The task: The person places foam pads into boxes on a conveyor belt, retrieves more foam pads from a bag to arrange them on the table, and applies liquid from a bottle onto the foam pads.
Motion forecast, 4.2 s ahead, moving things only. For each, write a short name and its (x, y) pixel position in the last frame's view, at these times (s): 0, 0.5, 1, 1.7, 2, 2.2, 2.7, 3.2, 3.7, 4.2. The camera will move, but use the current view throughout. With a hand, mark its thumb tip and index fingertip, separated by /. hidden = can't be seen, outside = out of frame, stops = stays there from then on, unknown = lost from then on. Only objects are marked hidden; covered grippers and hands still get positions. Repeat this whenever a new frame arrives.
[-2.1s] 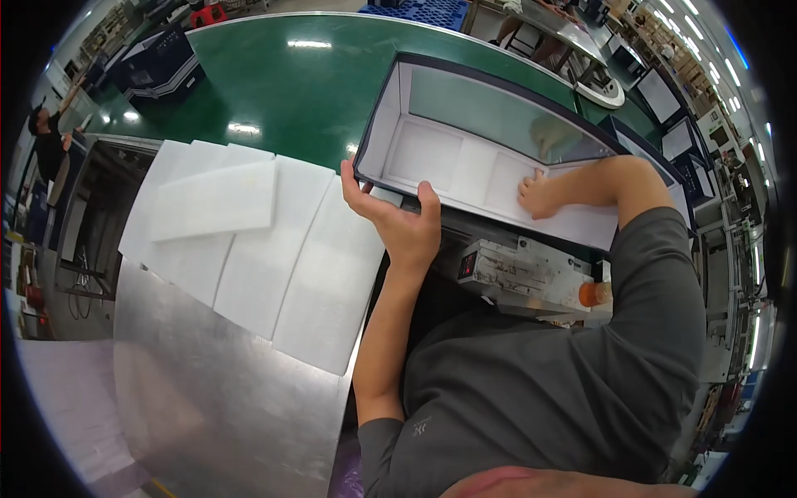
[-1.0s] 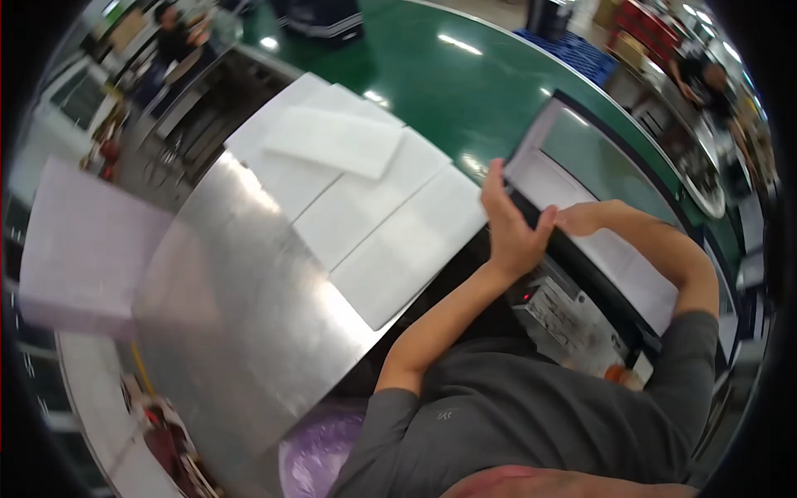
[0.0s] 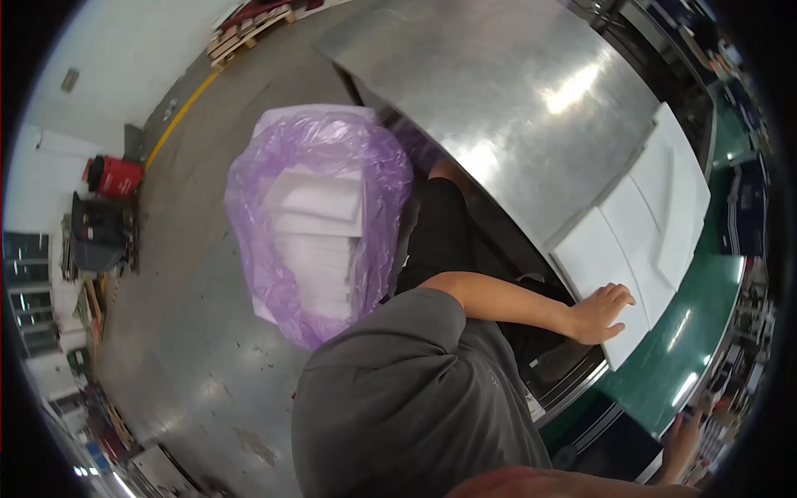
white foam pad: hidden hidden hidden hidden hidden hidden (294, 197) (481, 96) (516, 83) (573, 72)
white foam pad: hidden hidden hidden hidden hidden hidden (318, 220) (467, 126) (506, 125) (502, 135)
white foam pad: hidden hidden hidden hidden hidden hidden (319, 238) (454, 150) (479, 142) (457, 163)
white foam pad: hidden hidden hidden hidden hidden hidden (348, 263) (448, 166) (444, 157) (418, 189)
white foam pad: hidden hidden hidden hidden hidden hidden (353, 284) (441, 186) (425, 174) (391, 211)
left hand: (616, 322)/(628, 297) (454, 202)/(441, 187) (374, 236)/(371, 249) (372, 193)/(354, 203) (375, 196)/(358, 206) (375, 197)/(363, 209) (377, 278)/(383, 267) (502, 226)/(501, 202) (468, 202)/(465, 191) (427, 256)/(421, 235)
right hand: (680, 422)/(691, 412) (551, 234)/(539, 215) (397, 152)/(386, 128) (400, 159)/(391, 135) (401, 189)/(389, 157) (397, 199)/(384, 162) (398, 252)/(377, 214) (550, 212)/(548, 170) (553, 149)/(555, 132) (593, 123)/(594, 116)

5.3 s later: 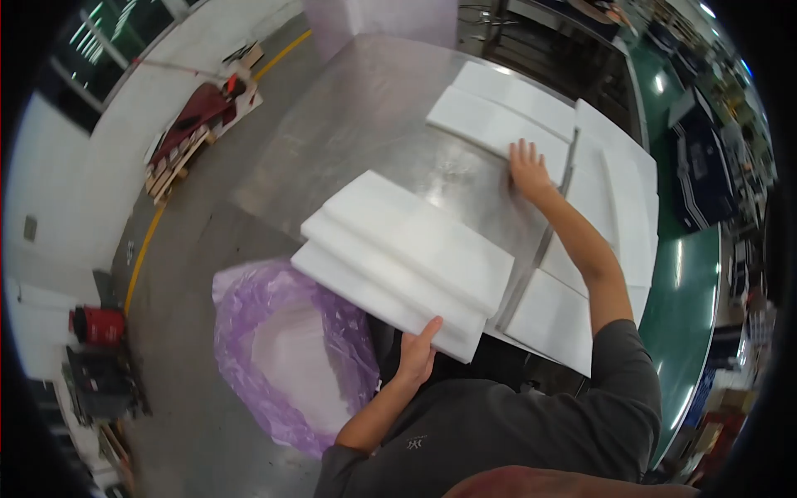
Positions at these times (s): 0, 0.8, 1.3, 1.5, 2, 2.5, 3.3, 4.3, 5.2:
white foam pad: (496, 132) (514, 108) stops
white foam pad: (417, 239) (476, 154) (480, 143) (490, 140) stops
white foam pad: (396, 276) (406, 251) (405, 248) (408, 249) (454, 198) (475, 193) stops
white foam pad: (384, 303) (397, 291) (393, 285) (391, 292) (405, 296) (425, 262) (444, 257) (504, 271) (504, 271)
left hand: (437, 321)/(431, 307) (437, 319)/(432, 306) (432, 319)/(427, 305) (446, 313)/(440, 299) (450, 320)/(446, 305) (443, 282)/(447, 285) (383, 143)/(369, 124) (401, 160)/(394, 140) (357, 200)/(355, 177)
right hand: (512, 170)/(511, 147) (500, 197)/(493, 172) (503, 183)/(498, 158) (490, 209)/(489, 178) (485, 248)/(481, 218) (479, 261)/(481, 228) (440, 327)/(440, 294) (592, 322)/(608, 319) (684, 254)/(706, 247)

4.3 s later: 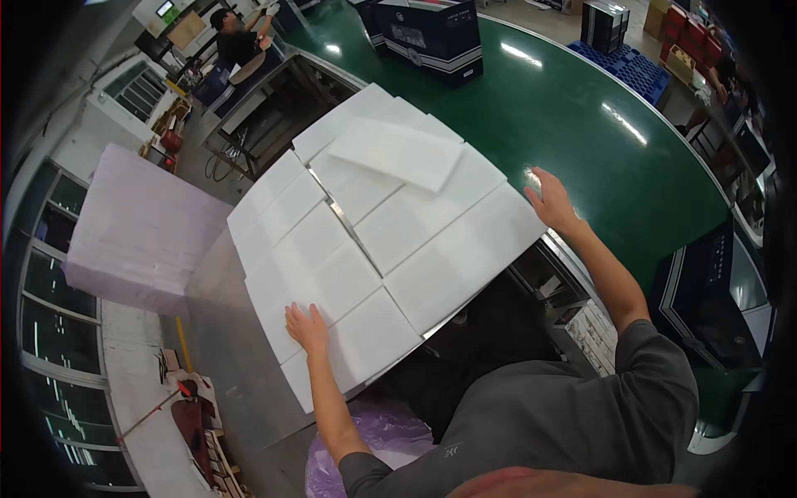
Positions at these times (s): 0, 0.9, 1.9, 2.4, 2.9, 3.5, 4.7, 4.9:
navy box with white lining: (430, 37) (430, 37) (430, 37) (430, 37) (430, 37) (545, 133) (601, 191) (609, 190)
white foam pad: (396, 154) (396, 154) (396, 154) (404, 157) (503, 40) (615, 65) (582, 209) (593, 207)
left hand: (311, 310)/(292, 306) (325, 363)/(306, 355) (330, 329)/(310, 323) (331, 320)/(311, 315) (372, 182)/(353, 162) (456, 77)/(445, 72) (508, 181)/(489, 149) (517, 190)/(497, 156)
right hand: (525, 194)/(530, 173) (493, 67)/(493, 39) (564, 169)/(554, 150) (470, 171)/(478, 153) (621, 47)/(613, 30) (686, 135)/(681, 96) (583, 215)/(560, 201) (584, 211)/(564, 196)

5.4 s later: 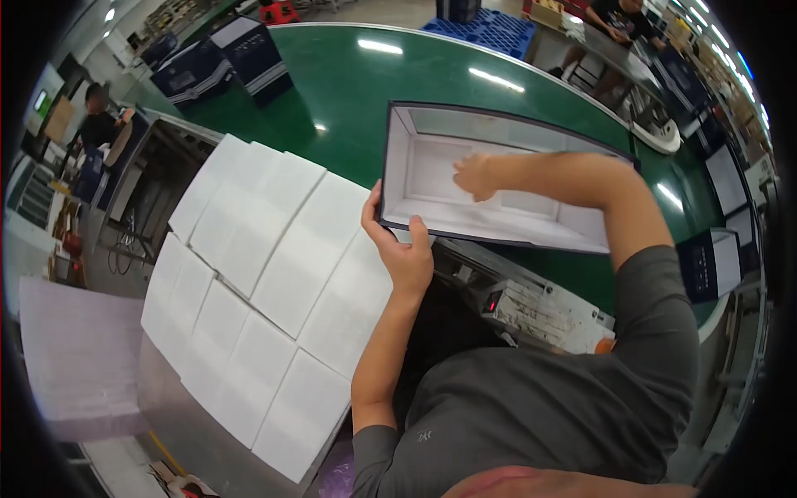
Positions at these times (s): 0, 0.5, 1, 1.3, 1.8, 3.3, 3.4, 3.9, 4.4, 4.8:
navy box with white lining: (504, 177) (516, 178) (528, 186) (531, 191) (531, 137) (617, 146) stops
white foam pad: (483, 181) (483, 178) (491, 179) (514, 175) hidden hidden hidden hidden hidden hidden
squeeze bottle of amber glue: (604, 346) (604, 346) (604, 346) hidden hidden (619, 309) (617, 305) (514, 210) (461, 205) (407, 154)
left hand: (416, 220)/(382, 188) (419, 229)/(385, 198) (443, 234)/(407, 202) (457, 233)/(422, 204) (490, 185)/(466, 160) (574, 375)/(588, 365) (570, 365)/(583, 355) (497, 334)/(504, 326) (499, 336)/(507, 328) (460, 313)/(465, 305)
right hand: (479, 192)/(467, 177) (553, 207)/(541, 190) (507, 205)/(498, 194) (459, 203)/(442, 194) (580, 144)/(566, 116) (626, 323)/(632, 304) (622, 319)/(630, 303) (522, 202)/(501, 207) (479, 192)/(457, 186) (420, 141)/(426, 129)

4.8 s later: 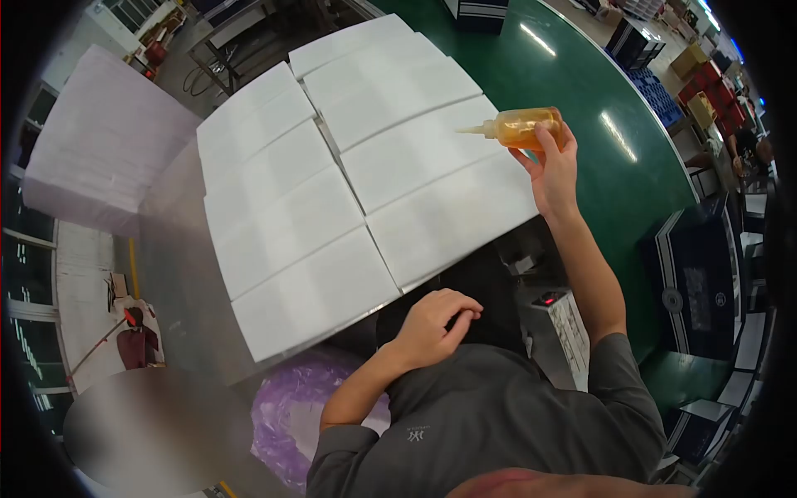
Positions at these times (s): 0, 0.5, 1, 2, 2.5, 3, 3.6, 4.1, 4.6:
squeeze bottle of amber glue: (523, 128) (477, 65) (447, 54) (434, 31) (432, 27) (428, 25) (367, 78) (433, 30) (373, 43)
left hand: (466, 314)/(475, 309) (348, 159)/(351, 145) (337, 97)/(326, 85) (341, 94)/(331, 87) (343, 94)/(332, 87) (343, 97)/(333, 89) (338, 99)/(328, 91) (340, 97)/(331, 92) (311, 100)/(305, 89)
right hand: (540, 127)/(549, 123) (493, 69)/(512, 60) (483, 61)/(493, 63) (468, 26)/(479, 30) (455, 25)/(468, 27) (427, 34)/(449, 20) (369, 83)/(373, 58) (442, 43)/(456, 26) (367, 51)/(384, 31)

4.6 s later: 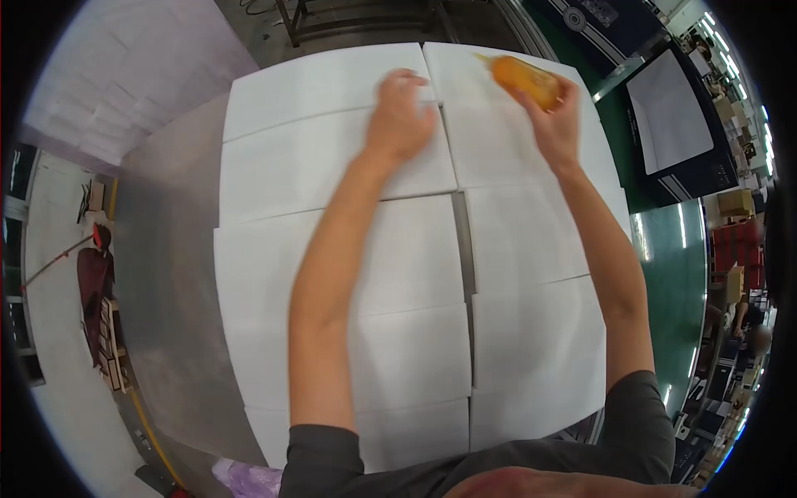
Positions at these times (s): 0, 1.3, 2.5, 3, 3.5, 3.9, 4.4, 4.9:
squeeze bottle of amber glue: (524, 81) (457, 74) (575, 142) (567, 187) (533, 156) (515, 135) (328, 135) (451, 156)
left hand: (414, 106)/(412, 88) (255, 126)/(248, 121) (457, 184)/(458, 160) (441, 179)/(438, 160) (439, 174)/(436, 153) (401, 167)/(395, 138) (257, 189)/(241, 180) (262, 181)/(248, 175)
right hand: (517, 91)/(546, 77) (449, 87)/(468, 61) (564, 153)/(587, 136) (565, 203)/(584, 179) (535, 170)/(557, 149) (512, 154)/(538, 123) (333, 156)/(340, 117) (448, 172)/(459, 136)

